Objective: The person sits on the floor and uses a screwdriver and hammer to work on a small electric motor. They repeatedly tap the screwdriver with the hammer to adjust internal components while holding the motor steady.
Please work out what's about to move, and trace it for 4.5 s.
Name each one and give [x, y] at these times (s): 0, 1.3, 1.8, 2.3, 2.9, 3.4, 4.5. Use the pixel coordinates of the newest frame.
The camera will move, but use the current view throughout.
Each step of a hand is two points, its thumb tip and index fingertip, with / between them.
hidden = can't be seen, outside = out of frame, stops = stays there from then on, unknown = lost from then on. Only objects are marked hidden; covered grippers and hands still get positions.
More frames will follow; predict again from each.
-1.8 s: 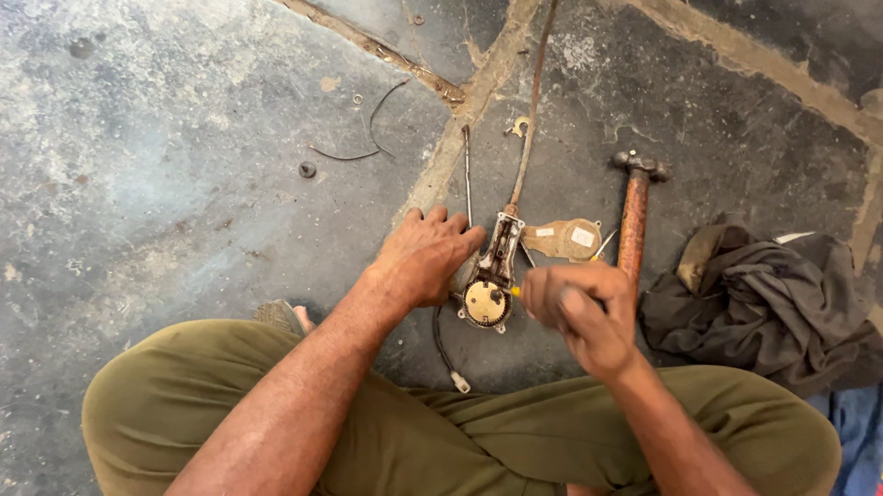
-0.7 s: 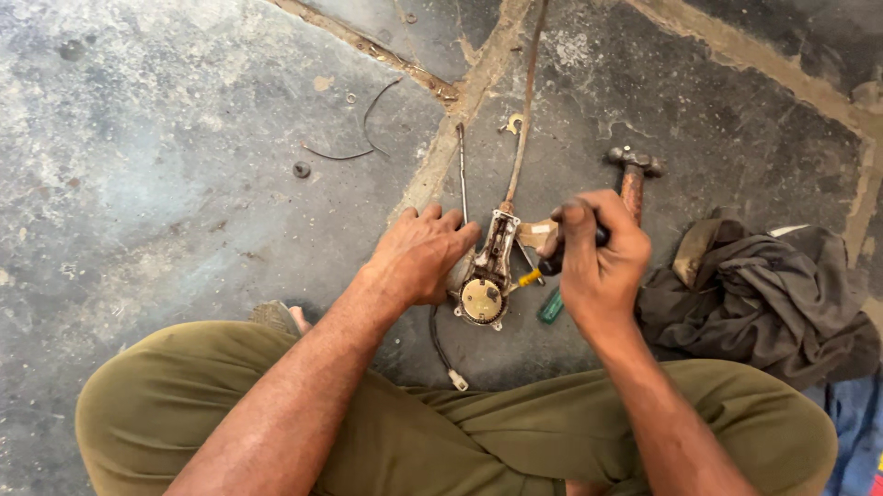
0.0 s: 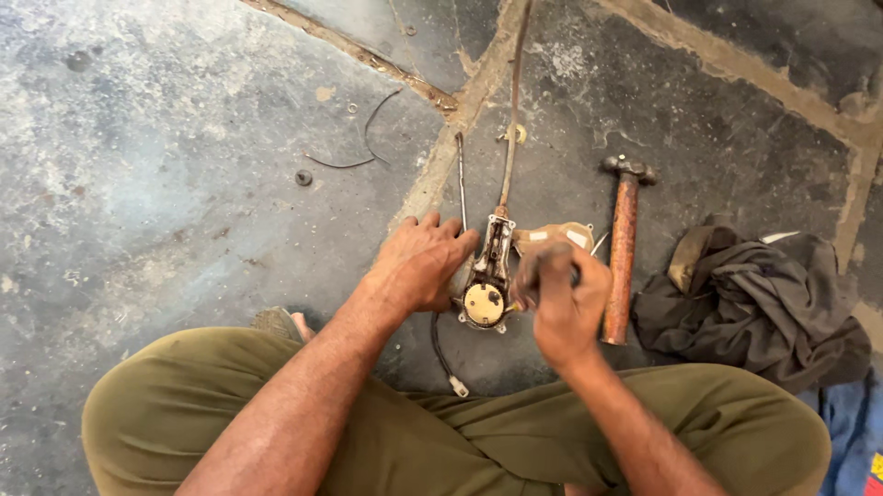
black-handled screwdriver with yellow shaft: [531, 292] [540, 315] [521, 291] [500, 295] [538, 308] [535, 336] [557, 348]
left hand: [441, 301]/[463, 247] [450, 285]/[469, 247] [443, 291]/[464, 253] [448, 296]/[466, 252] [440, 302]/[466, 253] [436, 300]/[462, 252] [440, 294]/[466, 250]
right hand: [557, 253]/[530, 281] [598, 291]/[572, 334] [546, 261]/[551, 298] [490, 304]/[510, 315] [590, 265]/[574, 284] [527, 344]/[519, 324] [576, 380]/[543, 336]

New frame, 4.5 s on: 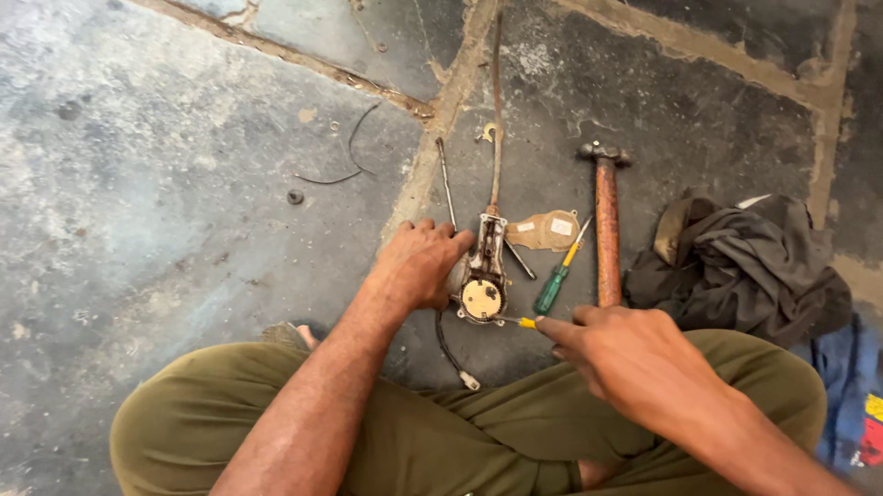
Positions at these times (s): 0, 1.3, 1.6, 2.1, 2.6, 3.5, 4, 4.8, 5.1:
black-handled screwdriver with yellow shaft: [555, 328] [536, 328] [563, 317] [545, 314] [546, 304] [567, 273] [566, 276] [550, 279] [550, 275]
left hand: [439, 294]/[460, 248] [439, 305]/[466, 249] [441, 293]/[463, 248] [439, 294]/[466, 252] [452, 299]/[467, 255] [491, 334]/[506, 266] [490, 329]/[505, 269] stops
right hand: [576, 356]/[540, 319] [543, 348]/[527, 322] [568, 348]/[547, 312] [573, 341]/[534, 302] [547, 322]/[559, 310] [614, 242]/[589, 254] [626, 256]/[577, 261] [587, 260]/[546, 283] [583, 240]/[556, 282]

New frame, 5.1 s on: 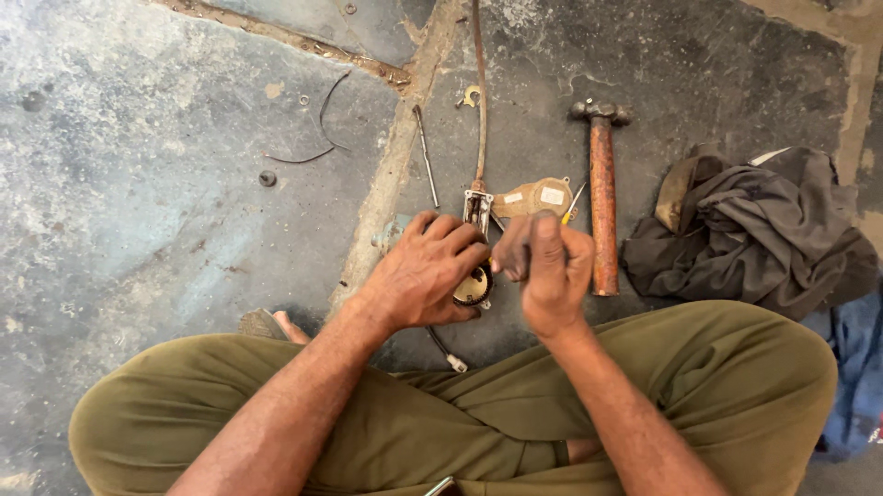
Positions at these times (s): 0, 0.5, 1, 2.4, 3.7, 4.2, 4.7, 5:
small electric motor with open gear housing: [472, 262] [477, 264] [469, 256] [473, 263] [483, 253] [479, 250] [490, 255] [520, 245]
black-handled screwdriver with yellow shaft: [515, 259] [491, 261] [538, 300] [506, 302] [523, 294] [493, 291] [503, 288] [513, 292]
left hand: [468, 314]/[484, 253] [478, 316]/[487, 259] [415, 267]/[428, 225] [415, 262]/[435, 222] [434, 249]/[448, 218] [432, 247]/[448, 217] [455, 250]/[462, 223] [484, 248]/[488, 227]
right hand: [548, 220]/[525, 266] [498, 231]/[496, 274] [637, 287]/[586, 335] [540, 319]/[501, 298] [548, 316]/[547, 311] [518, 313]/[482, 284] [518, 306]/[515, 290] [524, 284]/[529, 266]

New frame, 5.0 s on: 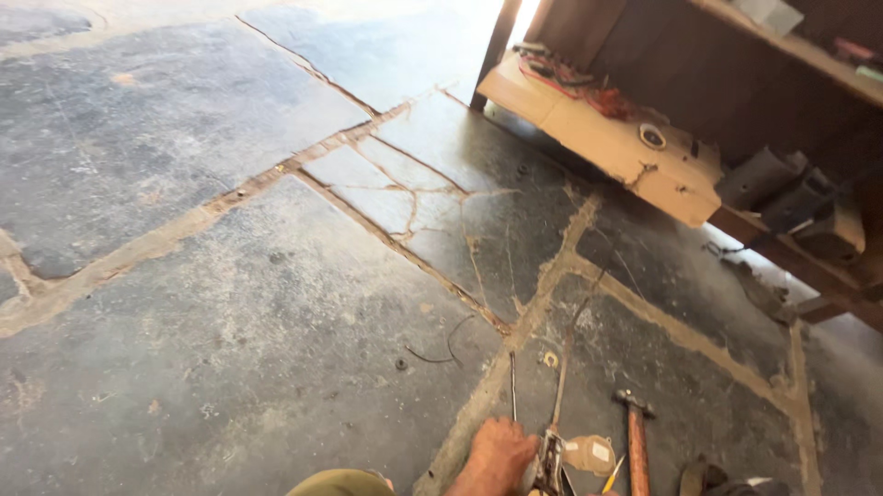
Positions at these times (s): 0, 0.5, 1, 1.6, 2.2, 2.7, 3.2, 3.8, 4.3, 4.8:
small electric motor with open gear housing: [548, 473] [553, 467] [548, 469] [550, 457] [541, 452] [540, 451] [531, 450] stops
black-handled screwdriver with yellow shaft: outside outside outside outside [626, 489] [609, 483] [614, 433] [606, 428] [616, 425] [616, 425]
short metal rod: [567, 454] [567, 454] [567, 454] [567, 454] [567, 454] [567, 454] [567, 454] [574, 440] [550, 424] [548, 423]
left hand: [516, 467]/[521, 449] [533, 463]/[529, 460] [523, 446]/[527, 434] [512, 457]/[524, 425] [501, 460]/[516, 422] [502, 460]/[516, 422] [489, 475]/[501, 417] [519, 486]/[500, 420] stops
right hand: [577, 495]/[574, 484] [570, 453]/[563, 444] outside outside/[588, 483] outside/[613, 494] outside/[597, 487] [601, 443]/[617, 425] [573, 454]/[581, 446] [552, 448]/[558, 435] [537, 457]/[545, 432]

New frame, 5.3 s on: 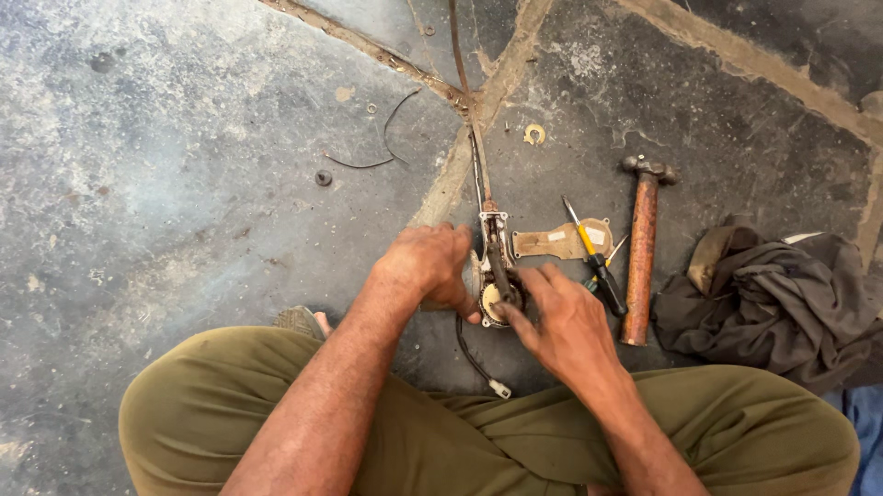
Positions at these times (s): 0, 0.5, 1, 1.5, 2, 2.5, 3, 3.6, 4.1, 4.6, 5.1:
small electric motor with open gear housing: [494, 277] [496, 273] [497, 268] [499, 271] [497, 270] [501, 271] [506, 267] [506, 262] [502, 264] [508, 267] [512, 270]
black-handled screwdriver with yellow shaft: [595, 259] [595, 259] [594, 259] [633, 285] [562, 306] [492, 270] [451, 221] [601, 251] [556, 328] stops
green-handled screwdriver with yellow shaft: [600, 273] [600, 273] [600, 273] [600, 273] [600, 273] [600, 273] [600, 273] [600, 273] [600, 273] [600, 273] [592, 308]
short metal rod: [499, 270] [564, 261] hidden hidden hidden hidden hidden hidden hidden hidden hidden
left hand: [472, 323]/[453, 250] [462, 326]/[457, 243] [460, 322]/[458, 242] [446, 288]/[466, 239] [450, 267]/[472, 231] [463, 262]/[476, 234] [460, 277]/[480, 238] [485, 289]/[485, 226] [490, 251]/[482, 234] [508, 230]/[517, 204] [513, 236]/[523, 209]
right hand: [503, 311]/[518, 275] [572, 266]/[578, 259] [587, 278]/[610, 261] [648, 254]/[682, 239] [552, 283]/[596, 256] [491, 243]/[502, 192] [441, 196]/[448, 134] [611, 202]/[631, 190] [557, 307]/[595, 282] [559, 323]/[589, 290] [594, 323]/[588, 290]

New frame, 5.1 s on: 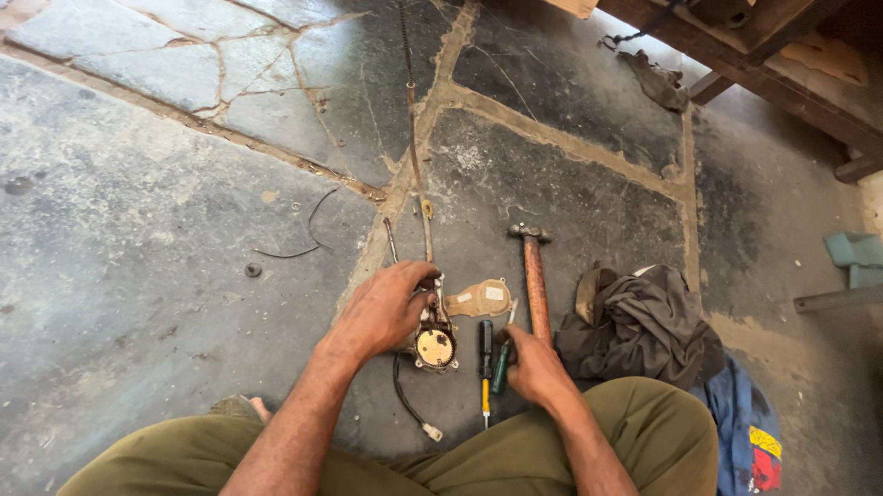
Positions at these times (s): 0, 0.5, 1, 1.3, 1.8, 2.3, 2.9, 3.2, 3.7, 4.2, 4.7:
green-handled screwdriver with yellow shaft: [506, 347] [479, 285] [420, 271] [406, 280] [412, 277] [424, 266] [423, 269] [422, 268] [425, 272] stops
wooden-handled ball-peen hammer: [535, 292] [535, 292] [535, 292] [521, 290] [521, 286] [519, 291] [522, 288] [519, 285] [501, 254] [481, 206] [481, 222]
left hand: [430, 296]/[434, 272] [464, 306]/[462, 265] [413, 253]/[414, 250] [396, 261]/[392, 258] [411, 268]/[388, 254] [422, 256]/[408, 253] [426, 262]/[407, 261] [427, 261]/[412, 261] [439, 264]/[427, 268] stops
right hand: [514, 365]/[503, 337] [487, 302]/[495, 284] [514, 301]/[536, 275] [502, 316]/[535, 306] [504, 315]/[531, 295] [496, 313]/[527, 295] [504, 306]/[530, 292] [500, 299]/[532, 280] [508, 267]/[507, 238] [493, 218]/[490, 199] [487, 223]/[483, 210]

